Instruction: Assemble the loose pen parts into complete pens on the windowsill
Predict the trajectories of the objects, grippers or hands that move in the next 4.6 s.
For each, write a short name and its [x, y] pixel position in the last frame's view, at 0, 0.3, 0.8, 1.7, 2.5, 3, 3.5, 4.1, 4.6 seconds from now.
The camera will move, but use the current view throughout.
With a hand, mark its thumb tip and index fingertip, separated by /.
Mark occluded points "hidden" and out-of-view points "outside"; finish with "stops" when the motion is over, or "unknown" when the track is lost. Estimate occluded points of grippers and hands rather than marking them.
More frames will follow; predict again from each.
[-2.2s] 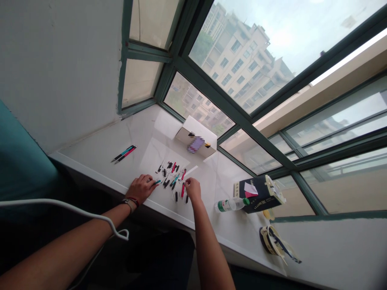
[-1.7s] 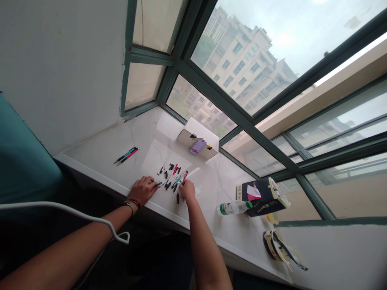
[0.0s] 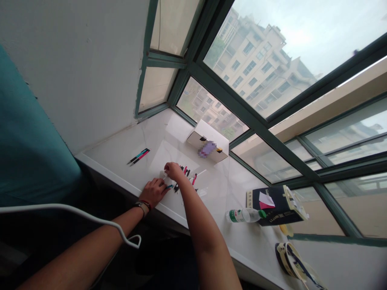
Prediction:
right hand: [166, 171]/[164, 170] [165, 176]/[164, 173] [169, 172]/[166, 170] [193, 185]/[192, 182] [183, 201]/[183, 201] [183, 196]/[184, 195] [176, 182]/[175, 183] [194, 183]/[193, 180] [190, 185]/[189, 183]

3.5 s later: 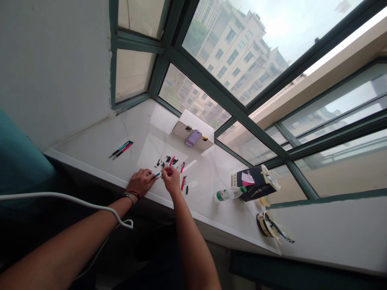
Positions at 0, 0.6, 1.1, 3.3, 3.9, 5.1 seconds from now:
right hand: [163, 170]/[163, 172] [181, 171]/[181, 168] [178, 174]/[178, 172] [179, 185]/[181, 181] [169, 169]/[170, 170] [169, 175]/[170, 172]

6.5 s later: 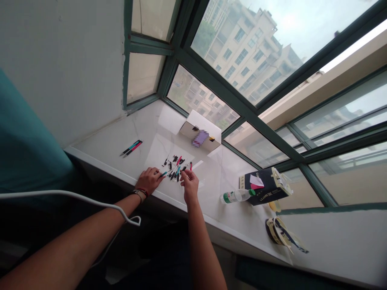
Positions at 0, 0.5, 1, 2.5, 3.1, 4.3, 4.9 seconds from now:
thin pen refill: [183, 170] [173, 169] [169, 170] hidden hidden hidden hidden
right hand: [183, 173]/[183, 171] [176, 170]/[175, 166] [173, 170]/[171, 168] [174, 176]/[173, 177] [175, 177]/[174, 180] [176, 179]/[175, 176] [175, 179]/[174, 179]

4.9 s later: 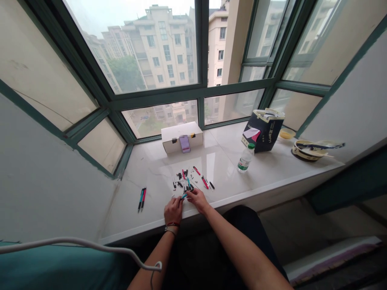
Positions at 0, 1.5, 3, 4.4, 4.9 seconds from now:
small pen tip cone: hidden hidden hidden [203, 174] [191, 181]
right hand: [188, 192]/[188, 192] [189, 191]/[188, 190] [188, 190]/[190, 192] [202, 174]/[201, 175] [192, 182]/[191, 181]

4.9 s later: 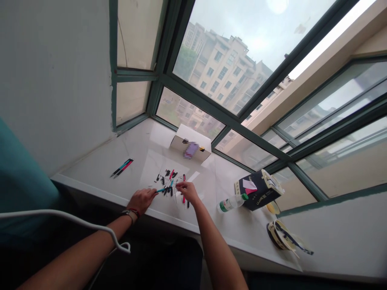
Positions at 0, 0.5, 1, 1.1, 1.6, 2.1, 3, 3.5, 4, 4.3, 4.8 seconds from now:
right hand: [177, 188]/[176, 187] [177, 187]/[176, 186] [173, 188]/[173, 187] [173, 188]/[173, 187] [173, 188]/[172, 187] [174, 184]/[173, 192] [172, 185]/[174, 195] [173, 186]/[173, 190] [173, 186]/[173, 193] [173, 186]/[174, 193] [173, 187]/[172, 189]

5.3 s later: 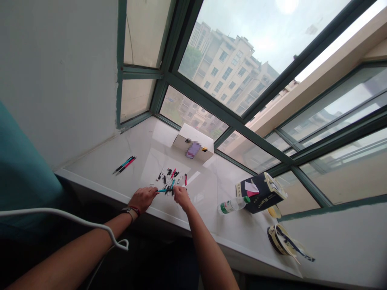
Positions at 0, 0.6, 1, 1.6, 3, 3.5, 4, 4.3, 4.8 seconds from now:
teal pen barrel: [161, 191] [161, 191] [162, 191] [161, 192] [152, 179] [143, 188] [146, 192] stops
left hand: [158, 193]/[155, 194] [158, 193]/[155, 194] [158, 193]/[156, 194] [158, 194]/[156, 194] [149, 193]/[155, 189] [148, 194]/[153, 187] [149, 197]/[152, 194] stops
right hand: [174, 186]/[175, 195] [174, 185]/[176, 193] [173, 185]/[175, 195] [175, 187]/[176, 196] [173, 203]/[172, 206] stops

